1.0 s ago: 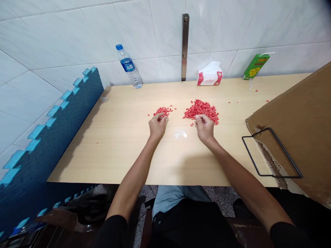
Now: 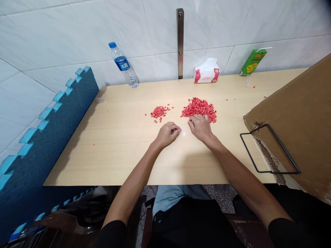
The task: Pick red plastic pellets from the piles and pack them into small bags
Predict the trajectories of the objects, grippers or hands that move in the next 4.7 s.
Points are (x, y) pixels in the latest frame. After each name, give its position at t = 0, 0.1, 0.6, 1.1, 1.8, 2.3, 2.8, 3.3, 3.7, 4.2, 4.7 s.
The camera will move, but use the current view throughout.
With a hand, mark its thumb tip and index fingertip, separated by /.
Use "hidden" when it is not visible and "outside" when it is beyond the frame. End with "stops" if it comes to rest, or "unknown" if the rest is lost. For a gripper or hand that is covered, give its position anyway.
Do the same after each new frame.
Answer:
red plastic pellet: hidden hidden hidden hidden (190, 119) (186, 121) (184, 124) (188, 121) (185, 123) (181, 129) (180, 131)
right hand: (189, 122)/(189, 123) (189, 122)/(189, 123) (190, 122)/(190, 123) (192, 122)/(188, 121) (190, 117)/(188, 118) (187, 121)/(187, 120) (185, 124)/(182, 122) (189, 119)/(188, 122) (186, 122)/(187, 123) (180, 126)/(183, 129) (180, 129)/(181, 131)

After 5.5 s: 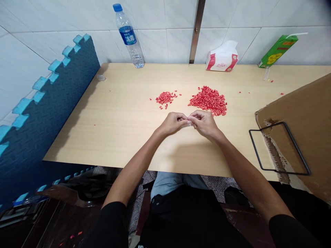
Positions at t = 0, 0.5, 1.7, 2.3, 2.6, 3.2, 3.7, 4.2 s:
red plastic pellet: (188, 119) (188, 118) (189, 118) (188, 118) (190, 115) (182, 111) hidden hidden
left hand: (191, 122)/(188, 124) (190, 120)/(188, 121) (192, 122)/(190, 124) (192, 122)/(188, 123) (191, 119)/(190, 115) (181, 111)/(180, 112) (177, 112)/(179, 111) (182, 116)/(183, 113)
right hand: (187, 118)/(189, 120) (189, 115)/(190, 119) (190, 116)/(190, 120) (190, 116)/(190, 120) (191, 112)/(193, 118) (199, 106)/(199, 112) (212, 117)/(212, 115) (202, 112)/(201, 113)

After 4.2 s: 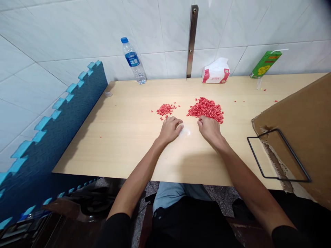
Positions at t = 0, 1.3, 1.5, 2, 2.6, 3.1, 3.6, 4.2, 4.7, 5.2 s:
left hand: (182, 126)/(183, 123) (184, 129)/(185, 129) (184, 128)/(185, 129) (185, 127)/(186, 128) (186, 125)/(186, 127) (186, 125)/(186, 125) (185, 124)/(186, 126) (187, 126)/(188, 127) stops
right hand: (200, 122)/(200, 122) (188, 127)/(188, 126) (187, 130)/(186, 128) (185, 128)/(187, 129) (187, 126)/(185, 125) (187, 126)/(186, 126) (189, 123)/(189, 126) stops

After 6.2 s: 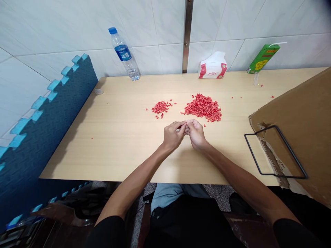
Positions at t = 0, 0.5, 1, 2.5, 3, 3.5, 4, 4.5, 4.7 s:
red plastic pellet: (187, 123) (188, 122) (156, 115) hidden hidden hidden hidden hidden hidden
left hand: (186, 125)/(188, 123) (186, 124)/(187, 123) (162, 112)/(163, 112) (182, 122)/(182, 124) (178, 120)/(180, 116) (178, 119)/(179, 117) stops
right hand: (187, 119)/(187, 124) (188, 119)/(188, 123) (197, 115)/(195, 116) (190, 106)/(190, 108) (193, 112)/(193, 113) (194, 112)/(193, 114) (193, 113)/(192, 114) (188, 115)/(190, 114) (187, 117)/(187, 114)

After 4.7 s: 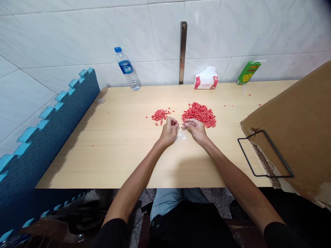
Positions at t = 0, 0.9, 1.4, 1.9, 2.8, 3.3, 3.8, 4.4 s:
left hand: (177, 125)/(175, 123) (182, 127)/(178, 123) (182, 127)/(178, 123) (186, 129)/(183, 124) (182, 127)/(183, 126) stops
right hand: (185, 124)/(185, 121) (186, 121)/(186, 131) stops

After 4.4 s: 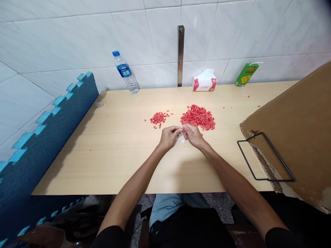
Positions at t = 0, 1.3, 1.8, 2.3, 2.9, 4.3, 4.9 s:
small pile of red pellets: (158, 118) (158, 118) (158, 118) (158, 118) (158, 118) (161, 117) (165, 114)
left hand: (183, 130)/(183, 131) (183, 131)/(183, 131) (183, 131)/(183, 131) (183, 131)/(183, 130) (165, 123)/(165, 119) (168, 121)/(158, 111) (171, 115)/(164, 108)
right hand: (184, 126)/(185, 135) (183, 126)/(186, 135) (183, 125)/(186, 135) (183, 125)/(185, 135) (185, 125)/(184, 120) (181, 119)/(180, 120) (183, 118)/(181, 120)

